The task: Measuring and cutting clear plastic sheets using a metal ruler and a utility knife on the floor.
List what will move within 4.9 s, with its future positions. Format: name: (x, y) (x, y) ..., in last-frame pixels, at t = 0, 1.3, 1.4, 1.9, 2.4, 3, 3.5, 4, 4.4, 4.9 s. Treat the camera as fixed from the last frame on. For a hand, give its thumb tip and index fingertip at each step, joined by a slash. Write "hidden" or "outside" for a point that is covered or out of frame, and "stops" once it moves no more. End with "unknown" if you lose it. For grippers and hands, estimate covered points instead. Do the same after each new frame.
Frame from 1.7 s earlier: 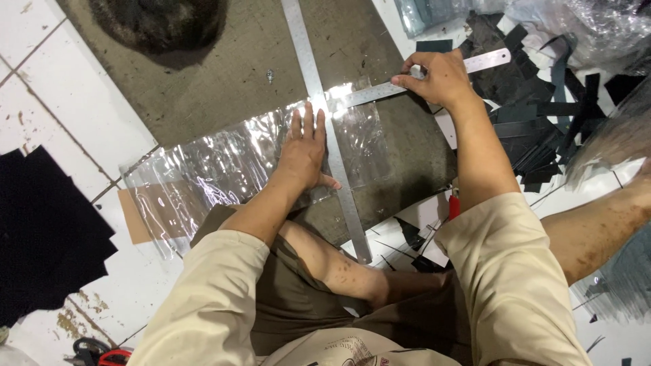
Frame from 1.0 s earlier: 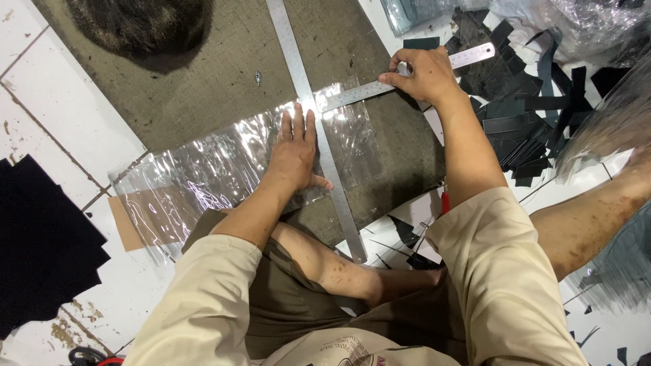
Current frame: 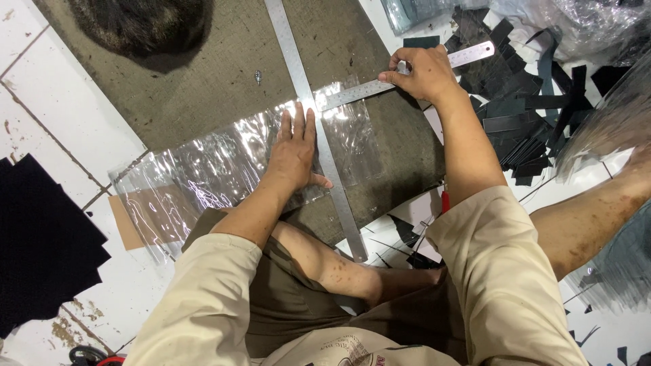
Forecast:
short steel ruler: (407, 76) (406, 77) (406, 77) (407, 77) (421, 158) (429, 159) (427, 158) (427, 159) (426, 158) (415, 138)
right hand: (380, 78)/(396, 72) (379, 79)/(396, 75) (379, 78)/(397, 76) (379, 78)/(396, 74) (404, 159)/(413, 147) (399, 160)/(412, 149) (398, 158)/(413, 143) (398, 158)/(412, 144) (398, 158)/(413, 144) (419, 149)/(419, 135)

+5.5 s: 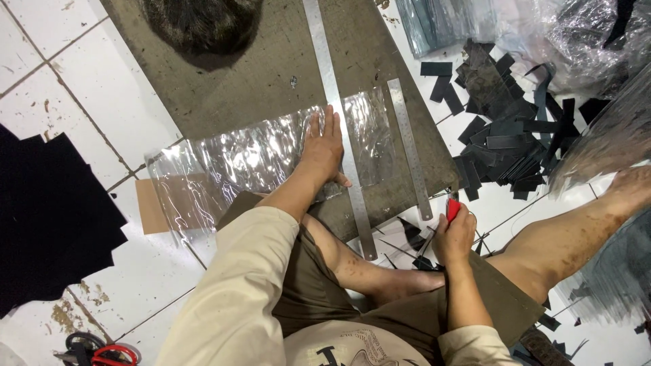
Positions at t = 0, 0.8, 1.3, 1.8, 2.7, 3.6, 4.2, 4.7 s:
red utility knife: (453, 210) (360, 120) (353, 116) (366, 176) (374, 153) (363, 162) (372, 206) (381, 209)
left hand: (347, 187)/(336, 115) (344, 188)/(336, 116) (335, 159)/(338, 113) (346, 185)/(336, 114) stops
right hand: (439, 217)/(458, 203) (362, 138)/(359, 113) (360, 135)/(351, 112) (373, 200)/(369, 167) (379, 171)/(374, 143) (372, 187)/(368, 154) (379, 229)/(379, 197) (392, 232)/(379, 206)

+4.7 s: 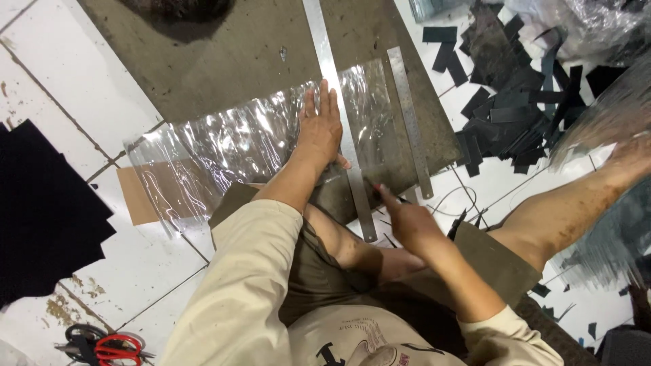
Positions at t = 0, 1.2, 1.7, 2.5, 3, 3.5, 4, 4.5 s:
red utility knife: (381, 193) (359, 142) (378, 206) (349, 89) (374, 194) (411, 133) (515, 47) outside
small clear plastic piece: hidden hidden hidden hidden hidden (375, 114) (456, 37) outside
left hand: (346, 167)/(331, 91) (348, 165)/(333, 87) (347, 165)/(332, 88) (330, 148)/(333, 90) (346, 165)/(332, 88) (349, 166)/(335, 89) stops
right hand: (392, 216)/(378, 188) (368, 171)/(364, 132) (384, 229)/(381, 197) (356, 111)/(348, 86) (382, 219)/(377, 183) (392, 148)/(400, 146) (456, 63)/(473, 60) outside

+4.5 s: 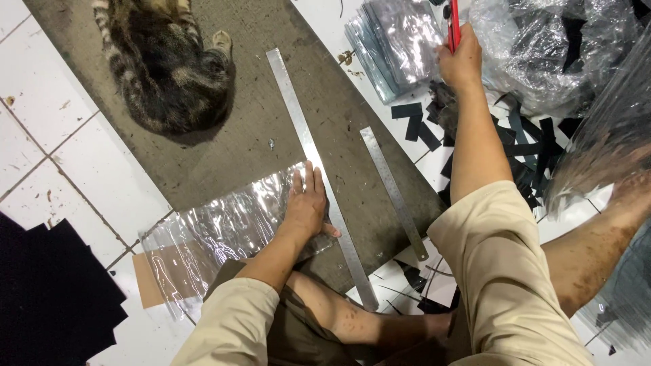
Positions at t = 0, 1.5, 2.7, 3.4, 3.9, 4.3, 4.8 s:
long steel ruler: (320, 177) (327, 165) (313, 167) (312, 171) stops
short steel ruler: (395, 194) (395, 194) (395, 194) (388, 192) (424, 201) (422, 212) (419, 211)
red utility knife: (454, 24) (441, 256) stops
large clear plastic sheet: (236, 235) (243, 239) (273, 220) (268, 215) stops
small clear plastic piece: (409, 41) (403, 78) hidden hidden hidden hidden hidden
left hand: (336, 237)/(315, 168) (316, 241)/(296, 180) (329, 232)/(309, 173) (336, 246)/(309, 175) (335, 246)/(309, 175) (333, 244)/(309, 173) (332, 243)/(321, 173)
right hand: (439, 48)/(449, 40) (370, 273)/(374, 247) (350, 286)/(355, 260) (393, 211)/(404, 199) (427, 201)/(430, 203) (407, 212)/(422, 211) (404, 212)/(418, 211)

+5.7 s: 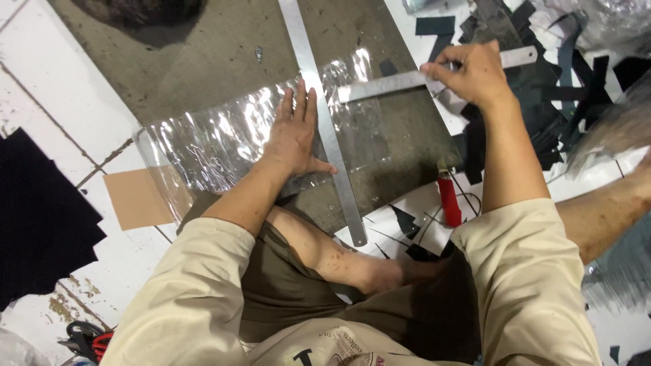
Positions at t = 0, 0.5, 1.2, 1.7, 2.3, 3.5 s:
short steel ruler: (439, 74) (422, 55) (419, 55) (419, 55) (384, 60) (377, 74)
red utility knife: (449, 199) (449, 199) (449, 199) (449, 199) hidden (333, 98)
right hand: (423, 71)/(438, 71) (401, 54)/(423, 56) (400, 52)/(418, 53) (399, 51)/(418, 53) (396, 94)/(398, 72) (340, 117)/(335, 90)

